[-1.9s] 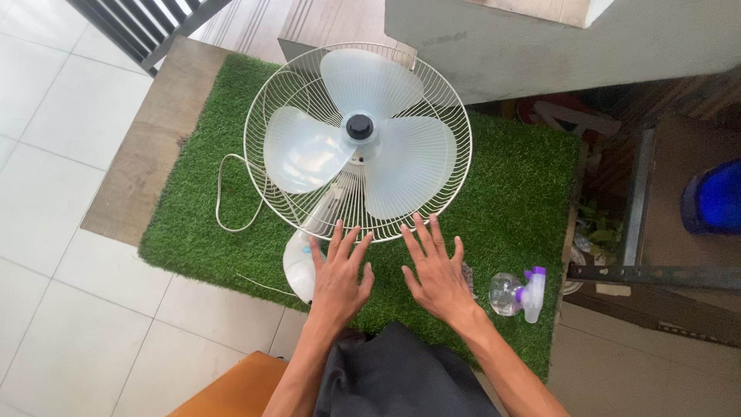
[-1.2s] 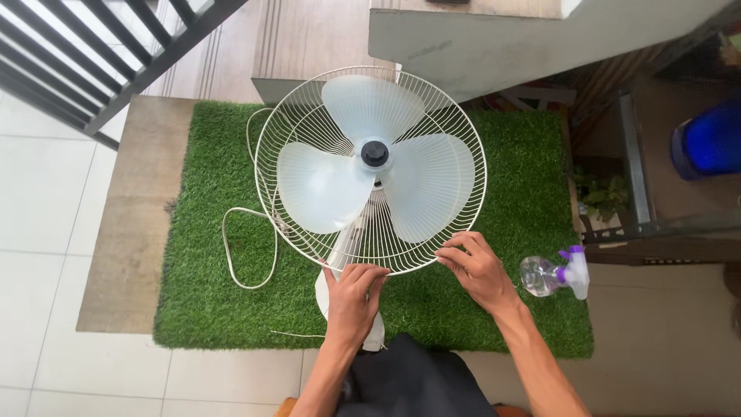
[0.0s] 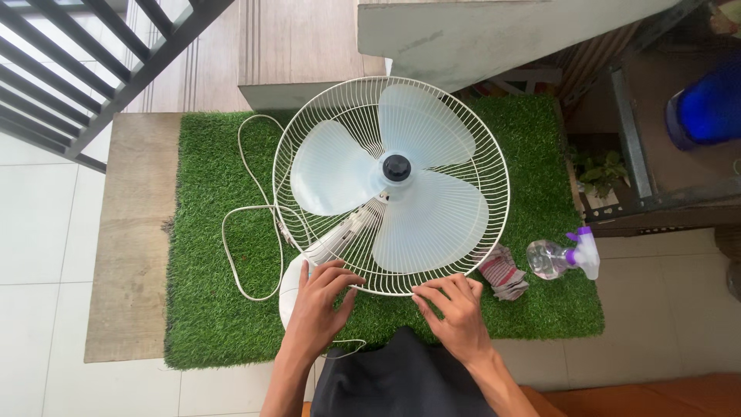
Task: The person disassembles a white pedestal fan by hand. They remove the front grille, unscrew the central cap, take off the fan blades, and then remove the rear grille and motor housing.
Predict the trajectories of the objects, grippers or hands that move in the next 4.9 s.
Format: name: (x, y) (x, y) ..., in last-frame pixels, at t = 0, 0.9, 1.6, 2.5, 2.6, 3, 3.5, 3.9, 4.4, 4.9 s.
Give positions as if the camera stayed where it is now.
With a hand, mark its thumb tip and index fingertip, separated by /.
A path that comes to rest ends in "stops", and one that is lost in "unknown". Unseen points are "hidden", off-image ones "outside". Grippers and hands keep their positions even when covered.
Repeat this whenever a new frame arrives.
white electric fan: (389, 189) (395, 194) (402, 199) (396, 216) (395, 212) (393, 207) (389, 202) (391, 203) (391, 208) (392, 209)
black fan blade cap: (396, 168) (398, 172) (405, 183) (405, 206) (405, 201) (405, 192) (400, 184) (399, 185) (397, 191) (399, 194)
left hand: (353, 294)/(360, 284) (359, 282)/(321, 261) (338, 271)/(316, 251) (307, 268)/(296, 241) (307, 266)/(295, 238) (309, 256)/(273, 231) (358, 225)/(350, 213) (360, 228)/(357, 235) (361, 232)/(359, 237) (368, 237)/(363, 244)
right hand: (414, 302)/(417, 289) (489, 160)/(499, 136) (495, 173)/(485, 165) (488, 227)/(491, 216) (493, 221)/(500, 207) (448, 208)/(454, 188) (397, 202)/(404, 170) (395, 200)/(401, 177) (395, 208)/(393, 180) (395, 210)/(395, 184)

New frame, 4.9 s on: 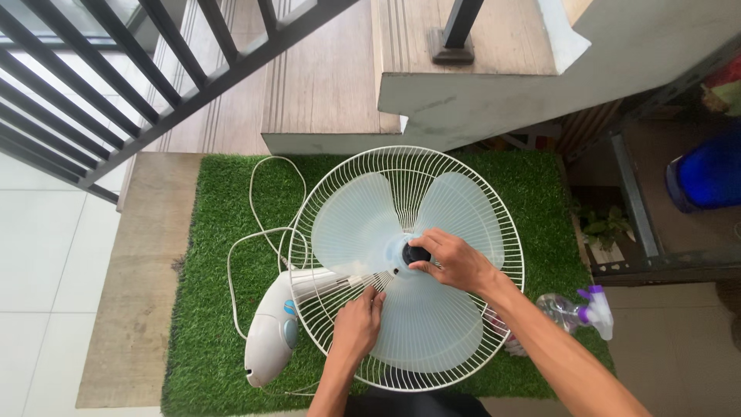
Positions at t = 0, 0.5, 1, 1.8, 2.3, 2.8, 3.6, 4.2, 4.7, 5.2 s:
right hand: (412, 270)/(413, 244) (411, 270)/(413, 245) (409, 267)/(416, 246) (414, 277)/(414, 252) (408, 256)/(427, 248) (422, 277)/(418, 249) (431, 279)/(415, 254) (419, 280)/(421, 246) (420, 269)/(419, 242) (427, 271)/(416, 241)

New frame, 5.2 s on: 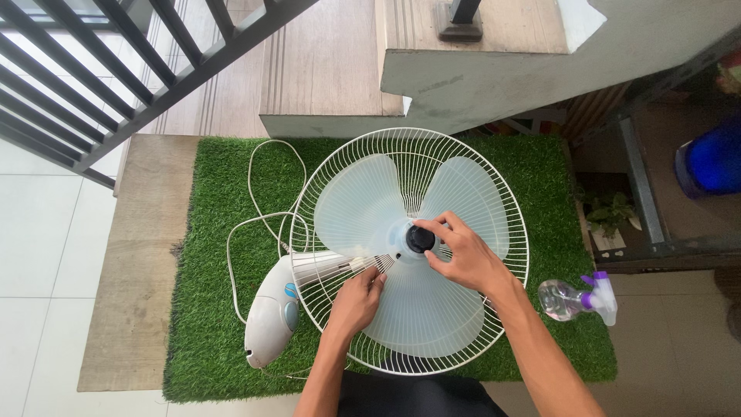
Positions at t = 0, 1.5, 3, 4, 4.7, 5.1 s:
right hand: (428, 256)/(418, 226) (415, 253)/(423, 230) (415, 254)/(413, 230) (416, 253)/(415, 227) (413, 248)/(425, 227) (417, 254)/(410, 228)

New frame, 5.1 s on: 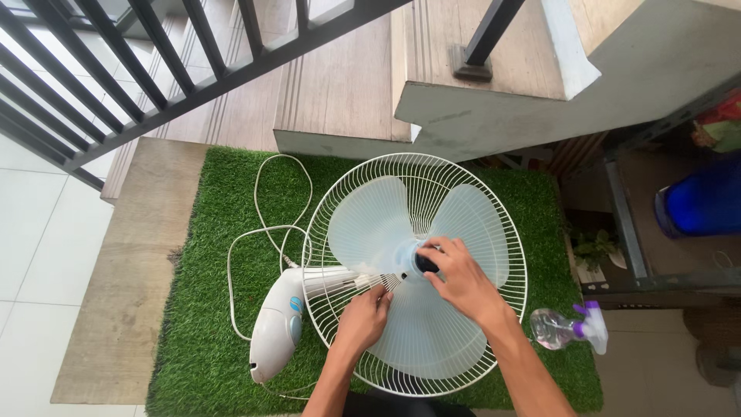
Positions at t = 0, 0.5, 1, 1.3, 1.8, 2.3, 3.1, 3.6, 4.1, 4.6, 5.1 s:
right hand: (427, 275)/(422, 249) (417, 264)/(428, 249) (426, 273)/(422, 251) (425, 261)/(435, 252) (444, 259)/(449, 271) (430, 271)/(430, 276) (427, 261)/(421, 251) (428, 273)/(421, 247) (428, 273)/(429, 247) (430, 277)/(419, 252) (428, 281)/(417, 254)

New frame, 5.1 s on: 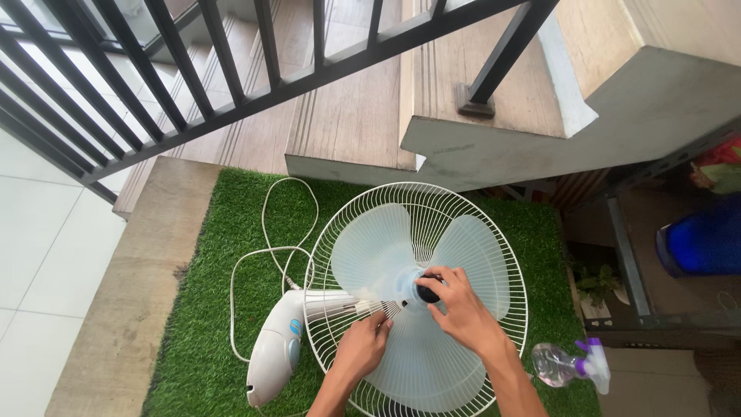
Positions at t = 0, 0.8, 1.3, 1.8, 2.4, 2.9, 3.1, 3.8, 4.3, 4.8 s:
right hand: (429, 310)/(419, 282) (431, 301)/(443, 284) (428, 310)/(418, 276) (427, 307)/(421, 273) (430, 309)/(433, 272) (439, 308)/(447, 290) (443, 309)/(449, 299) (433, 306)/(423, 281) (433, 307)/(437, 278) (441, 309)/(444, 293)

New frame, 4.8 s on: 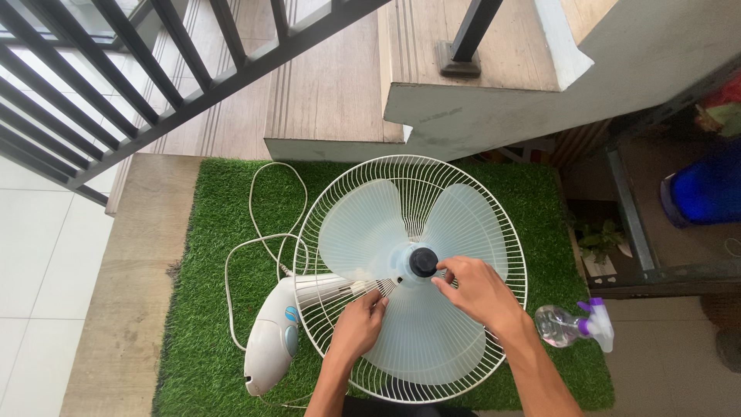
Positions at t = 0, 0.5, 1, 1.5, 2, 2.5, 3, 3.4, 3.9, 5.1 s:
right hand: (435, 282)/(438, 266) (427, 281)/(421, 252) (420, 277)/(423, 253) (420, 275)/(430, 252) (420, 276)/(428, 257) (432, 259)/(437, 261) (426, 280)/(418, 254) (416, 274)/(427, 254) (426, 282)/(415, 256) (442, 271)/(430, 253)

